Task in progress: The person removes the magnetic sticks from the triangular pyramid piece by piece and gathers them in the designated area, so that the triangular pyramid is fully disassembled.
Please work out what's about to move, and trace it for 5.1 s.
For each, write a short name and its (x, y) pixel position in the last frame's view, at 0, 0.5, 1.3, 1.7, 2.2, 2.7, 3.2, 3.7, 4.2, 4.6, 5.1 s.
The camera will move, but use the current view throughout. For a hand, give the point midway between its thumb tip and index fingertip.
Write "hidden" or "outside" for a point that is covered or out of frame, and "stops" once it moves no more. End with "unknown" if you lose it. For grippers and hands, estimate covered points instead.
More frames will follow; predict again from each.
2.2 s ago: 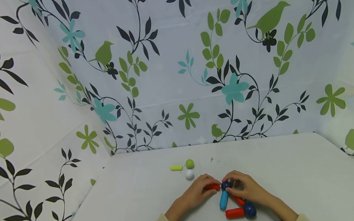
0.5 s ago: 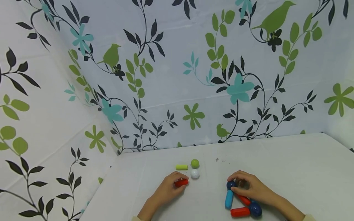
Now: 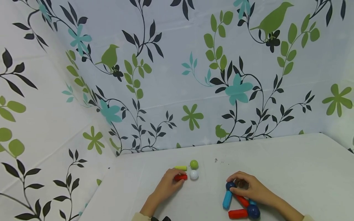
light blue magnetic stick: (227, 200) (225, 200) (225, 200) (225, 199) (224, 198) (224, 198) (224, 198) (224, 197) (222, 195) (222, 198) (217, 198)
red magnetic stick: (238, 214) (231, 215) (232, 215) (230, 214) stops
dark blue magnetic ball: (253, 212) (248, 218) (248, 218) (246, 218) stops
left hand: (182, 177) (180, 174) (179, 172) (181, 174) (189, 182) (202, 187) (214, 193) (224, 194) (225, 194) (226, 196) (221, 197)

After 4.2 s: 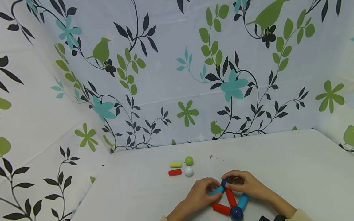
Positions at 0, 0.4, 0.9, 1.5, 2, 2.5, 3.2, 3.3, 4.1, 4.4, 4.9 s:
light blue magnetic stick: (216, 192) (217, 194) (211, 195) (198, 192) (183, 186) (177, 182) stops
dark blue magnetic ball: (237, 213) (237, 213) (237, 213) (237, 213) (237, 213) (237, 213) (237, 213) (237, 213) (233, 215) (233, 215) (230, 216)
left hand: (219, 190) (220, 192) (215, 193) (202, 192) (186, 185) (180, 181) (179, 180) (179, 179) (187, 182) (199, 191) (213, 204)

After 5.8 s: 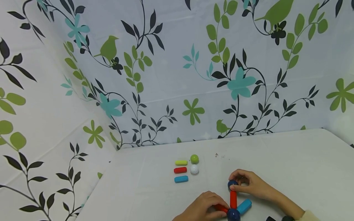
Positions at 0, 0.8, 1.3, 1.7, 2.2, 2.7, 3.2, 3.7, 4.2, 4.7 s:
red magnetic stick: (221, 208) (221, 209) (216, 206) (205, 201) (190, 191) (184, 190) (183, 188) stops
dark blue magnetic ball: (233, 215) (233, 215) (233, 215) (233, 215) (233, 215) (234, 214) (229, 213) (229, 215) (220, 211) (217, 212)
light blue magnetic stick: (244, 206) (244, 206) (244, 206) (244, 206) (244, 206) (245, 206) (242, 208) (242, 210) (235, 211) (233, 215)
dark blue magnetic ball: (233, 185) (233, 185) (233, 185) (233, 184) (233, 184) (233, 184) (234, 185) (234, 186) (236, 188) (237, 192)
left hand: (224, 209) (224, 210) (221, 206) (209, 200) (194, 191) (188, 188) (186, 187) (189, 187) (202, 197) (211, 204)
right hand: (228, 182) (228, 182) (228, 182) (227, 182) (227, 182) (228, 182) (229, 182) (230, 186) (229, 187) (230, 191)

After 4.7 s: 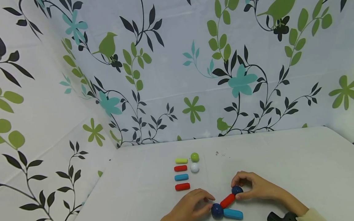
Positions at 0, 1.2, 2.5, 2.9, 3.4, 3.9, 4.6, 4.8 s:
dark blue magnetic ball: (217, 211) (213, 213) (209, 209) (204, 196) (199, 182) stops
light blue magnetic stick: (233, 214) (229, 216) (225, 209) (227, 211) (227, 212) stops
left hand: (211, 202) (217, 213) (214, 208) (208, 195) (200, 183) (199, 181) (208, 189) (214, 197)
right hand: (231, 189) (230, 191) (221, 209) (224, 209) stops

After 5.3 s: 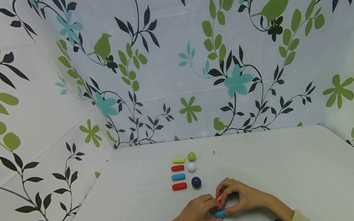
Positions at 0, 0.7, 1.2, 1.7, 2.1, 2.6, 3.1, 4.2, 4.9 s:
light blue magnetic stick: (221, 214) (215, 212) (200, 205) (188, 199) (182, 198) stops
red magnetic stick: (220, 198) (220, 199) (219, 199) (219, 199) (219, 198) (219, 198) (216, 201) (201, 210) (198, 217)
dark blue magnetic ball: hidden (231, 191) (230, 190) (230, 190) (230, 190) (231, 191) (228, 195) (215, 206) (213, 212)
left hand: (218, 213) (210, 211) (195, 205) (184, 200) (178, 199) (176, 197) (180, 191) (201, 211) (202, 216)
right hand: (220, 208) (219, 199) (220, 196) (221, 192) (223, 192) (224, 192) (222, 194) (208, 204) (205, 211)

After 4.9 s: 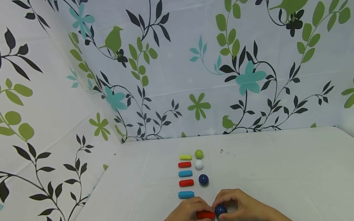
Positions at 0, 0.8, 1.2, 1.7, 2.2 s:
red magnetic stick: (206, 215) (191, 213) (188, 212) stops
dark blue magnetic ball: (221, 211) (218, 204) (212, 197) (207, 195) (205, 195)
left hand: (209, 214) (196, 212) (193, 211) stops
right hand: (212, 209) (211, 202) (206, 195) (202, 193) (201, 193)

